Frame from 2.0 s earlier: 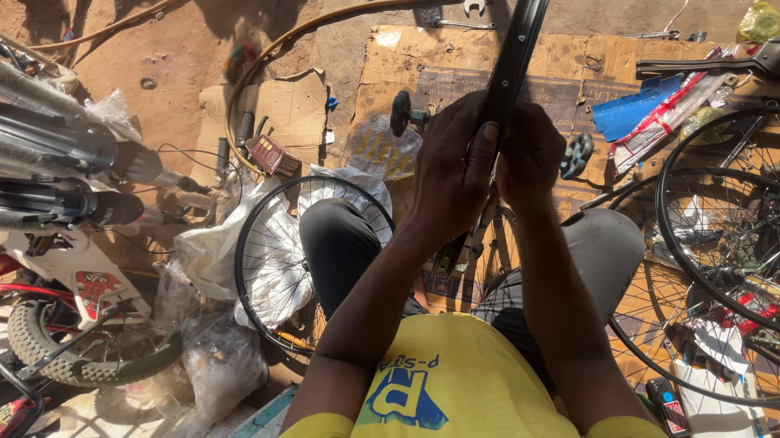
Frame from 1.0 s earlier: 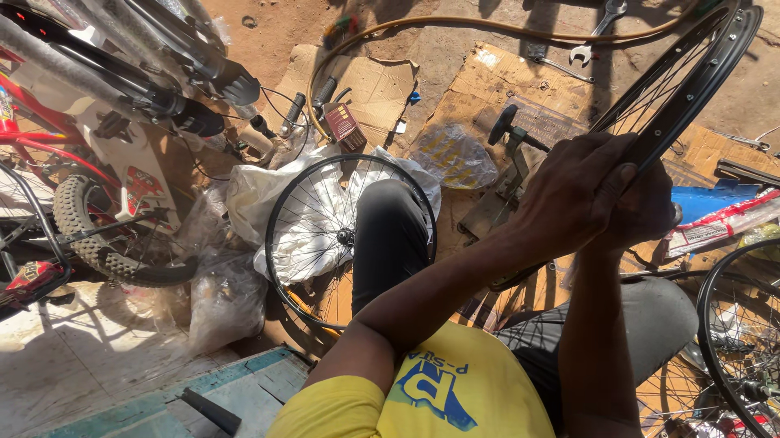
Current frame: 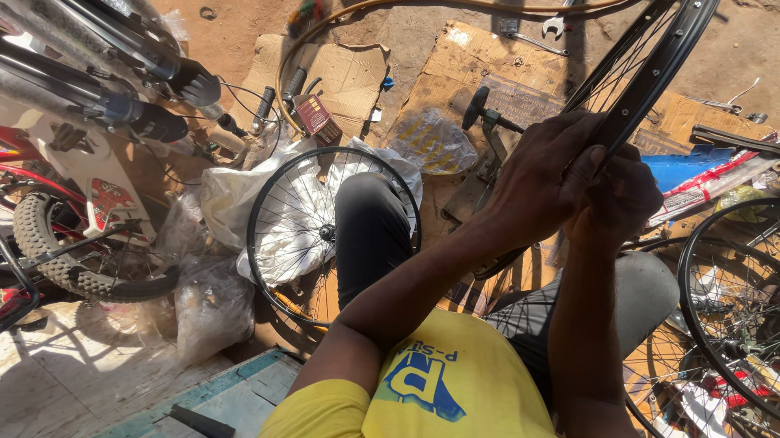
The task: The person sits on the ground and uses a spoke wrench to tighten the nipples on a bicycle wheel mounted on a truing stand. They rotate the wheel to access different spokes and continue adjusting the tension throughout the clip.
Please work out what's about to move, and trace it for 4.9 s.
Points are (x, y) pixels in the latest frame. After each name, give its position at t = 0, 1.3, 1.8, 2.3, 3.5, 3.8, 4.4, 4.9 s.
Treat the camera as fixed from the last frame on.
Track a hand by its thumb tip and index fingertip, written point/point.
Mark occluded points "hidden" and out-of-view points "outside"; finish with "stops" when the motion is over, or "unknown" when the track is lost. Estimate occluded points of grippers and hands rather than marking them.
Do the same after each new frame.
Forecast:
black spoked bicycle wheel: (609, 122) (620, 130) (592, 143) (593, 167) (527, 197) (508, 200) (509, 195) (521, 198)
small metal spoke wrench: hidden (629, 139) (614, 153) hidden hidden hidden hidden hidden
left hand: (594, 154)/(599, 120) (649, 101)/(665, 52) (680, 24)/(678, 19) (473, 221)/(476, 231) (463, 251)/(468, 234) (452, 223)/(460, 210) (465, 242)/(469, 224) (474, 283)/(478, 265)
right hand: (591, 170)/(599, 153) (639, 134)/(636, 139) (620, 146)/(630, 154) (631, 146)/(639, 156) (591, 185)/(600, 188) (586, 193)/(596, 195) stops

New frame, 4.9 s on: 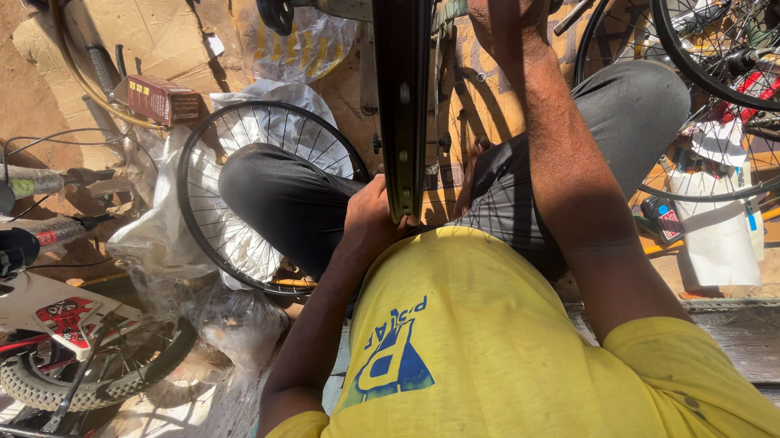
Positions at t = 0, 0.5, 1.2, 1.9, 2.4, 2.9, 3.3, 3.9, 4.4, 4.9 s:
black spoked bicycle wheel: (402, 85) (402, 87) (410, 81) (400, 86) (400, 86) (405, 87) (404, 87) (402, 79) (390, 72) (385, 63)
small metal spoke wrench: hidden hidden hidden hidden hidden hidden hidden hidden (425, 78) (405, 30)
left hand: (415, 209)/(407, 191) (411, 202)/(406, 187) (413, 207)/(404, 183) (405, 216)/(390, 186) (404, 211)/(397, 199) (414, 204)/(407, 197) (409, 216)/(403, 203) (405, 206)/(399, 189) (401, 206)/(386, 187) (373, 193)/(362, 144)

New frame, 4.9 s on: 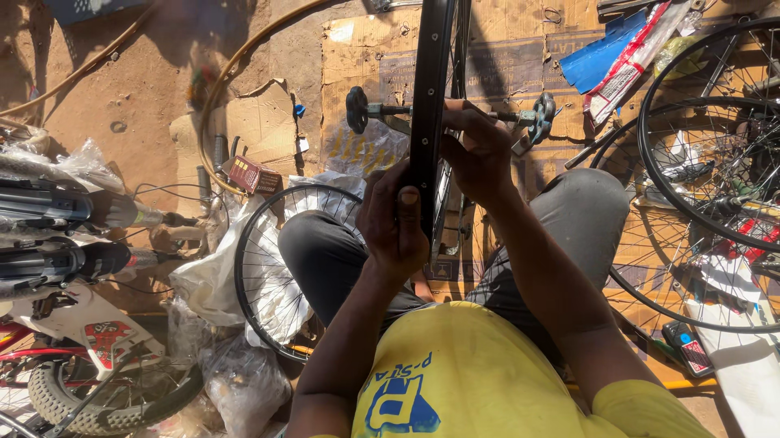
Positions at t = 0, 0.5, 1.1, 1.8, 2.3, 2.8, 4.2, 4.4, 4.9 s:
black spoked bicycle wheel: (431, 109) (442, 109) (451, 100) (458, 93) (453, 98) (449, 98) (455, 93) (456, 93) (450, 97)
small metal spoke wrench: (448, 109) hidden hidden (474, 130) hidden hidden hidden hidden (469, 95)
left hand: (409, 187)/(408, 159) (407, 183)/(401, 154) (442, 164)/(427, 138) (448, 162)/(427, 135) (446, 137)/(442, 112) (413, 136)/(413, 105) (443, 153)/(420, 119) stops
right hand: (435, 138)/(437, 119) (424, 154)/(420, 118) (458, 120)/(451, 96) (440, 129)/(455, 114) (457, 148)/(463, 134) (446, 154)/(434, 115) (465, 136)/(466, 106) (471, 126)/(466, 99) (474, 113)/(469, 98)

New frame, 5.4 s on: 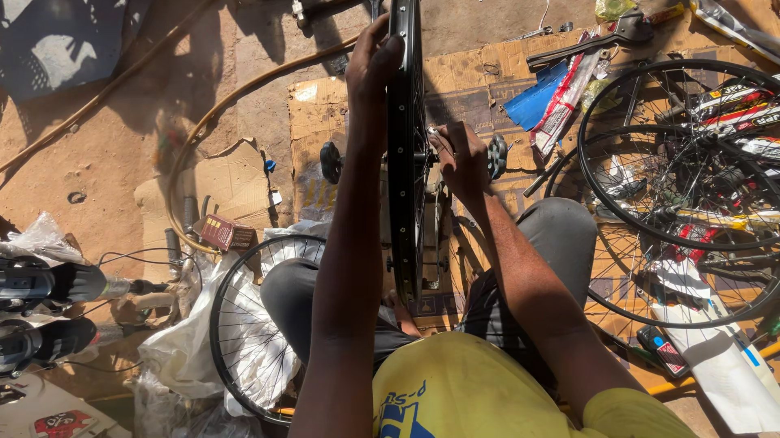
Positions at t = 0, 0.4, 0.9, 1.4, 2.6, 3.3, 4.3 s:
black spoked bicycle wheel: (406, 152) (407, 171) (394, 192) stops
small metal spoke wrench: (433, 131) (439, 131) (430, 219) hidden hidden hidden hidden
left hand: (392, 48)/(396, 18) (372, 236)/(396, 200) (374, 255)/(371, 257) (380, 254)/(381, 259) (377, 252)/(379, 256) (394, 282)/(390, 268) (404, 310)/(403, 285)
right hand: (431, 138)/(440, 134) (438, 137)/(446, 131) (436, 213)/(436, 202) (432, 235)/(431, 225) (429, 230)/(427, 220) (431, 228)/(428, 218) (434, 223)/(429, 211)

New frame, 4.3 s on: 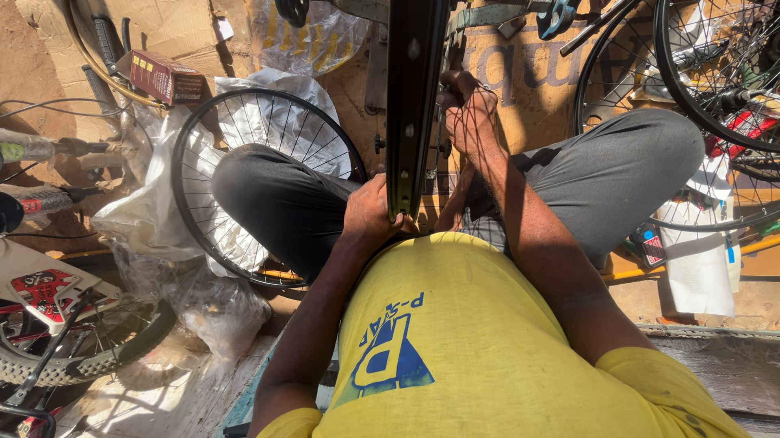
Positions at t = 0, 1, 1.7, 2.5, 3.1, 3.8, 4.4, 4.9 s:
black spoked bicycle wheel: (413, 85) (417, 91) (416, 87) (458, 55) outside outside outside outside
small metal spoke wrench: hidden hidden (455, 87) (457, 59) (459, 21) hidden hidden hidden
left hand: (400, 208)/(401, 180) (405, 220)/(394, 211) (406, 211)/(407, 200) (423, 99)/(414, 14) outside outside (394, 3)/outside (418, 22)/outside
right hand: (448, 97)/(443, 78) (449, 92)/(446, 74) (463, 96)/(467, 83) (450, 67)/(418, 23) outside outside (437, 22)/outside (453, 28)/outside

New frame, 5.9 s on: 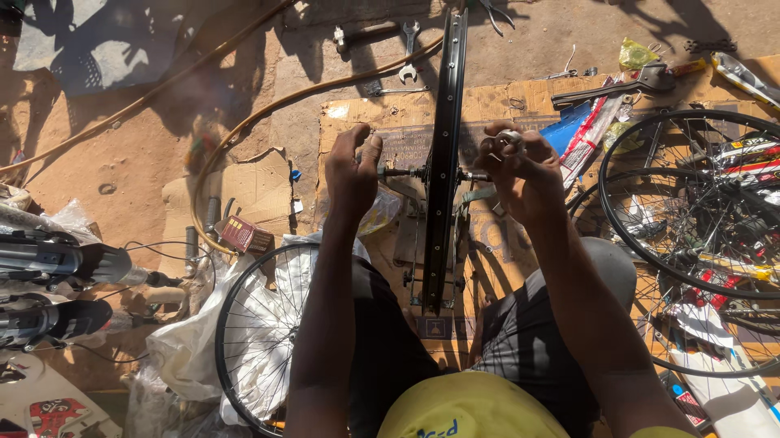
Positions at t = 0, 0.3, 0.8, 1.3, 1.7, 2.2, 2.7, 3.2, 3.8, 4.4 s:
black spoked bicycle wheel: (442, 170) (442, 170) (442, 170) (451, 181) (458, 182) (459, 181) (453, 177) (448, 185) (447, 178) (454, 169)
small metal spoke wrench: (506, 139) (530, 148) (517, 202) (510, 161) (518, 178) (515, 204) (529, 164) (522, 146) (542, 145) (539, 195)
left hand: (375, 141)/(368, 130) (370, 160)/(368, 148) (373, 147)/(368, 147) (429, 198)/(430, 206) (433, 196)/(453, 196) (432, 203)/(450, 203) (437, 203)/(442, 193) (438, 200)/(443, 189) (437, 199)/(449, 197) (440, 197)/(445, 188)
right hand: (506, 168)/(505, 152) (503, 159)/(508, 165) (501, 186)/(506, 181) (504, 164)/(510, 172) (504, 175)/(512, 173) (498, 203)/(509, 189) (509, 167)/(513, 161) (509, 150)/(514, 143) (518, 142)/(526, 131) (514, 191)/(524, 177)

